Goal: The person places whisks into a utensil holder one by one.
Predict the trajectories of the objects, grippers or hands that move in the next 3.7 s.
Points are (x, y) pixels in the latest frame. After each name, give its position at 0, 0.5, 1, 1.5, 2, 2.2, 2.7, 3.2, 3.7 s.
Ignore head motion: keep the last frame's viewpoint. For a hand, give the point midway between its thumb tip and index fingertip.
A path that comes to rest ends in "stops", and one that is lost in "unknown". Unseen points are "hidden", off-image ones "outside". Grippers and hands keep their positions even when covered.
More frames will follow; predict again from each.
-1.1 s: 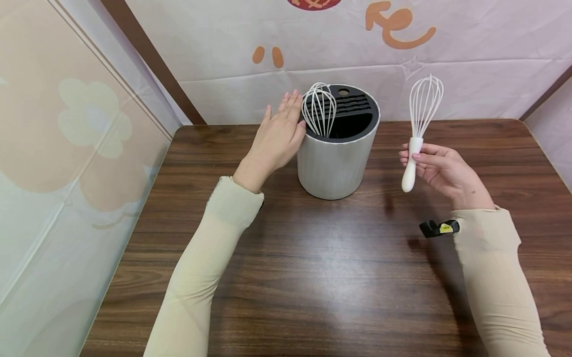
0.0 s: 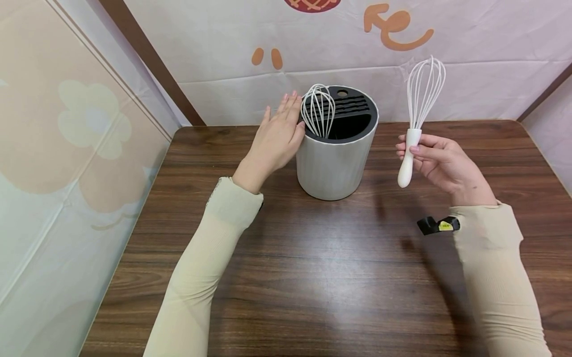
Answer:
white wire whisk: (415, 130) (412, 125) (409, 125) (404, 119) (403, 114) (402, 111) (398, 101) (399, 97) hidden
right hand: (394, 144) (391, 140) (389, 141) (383, 135) (381, 130) (381, 127) (376, 118) (377, 115) unknown

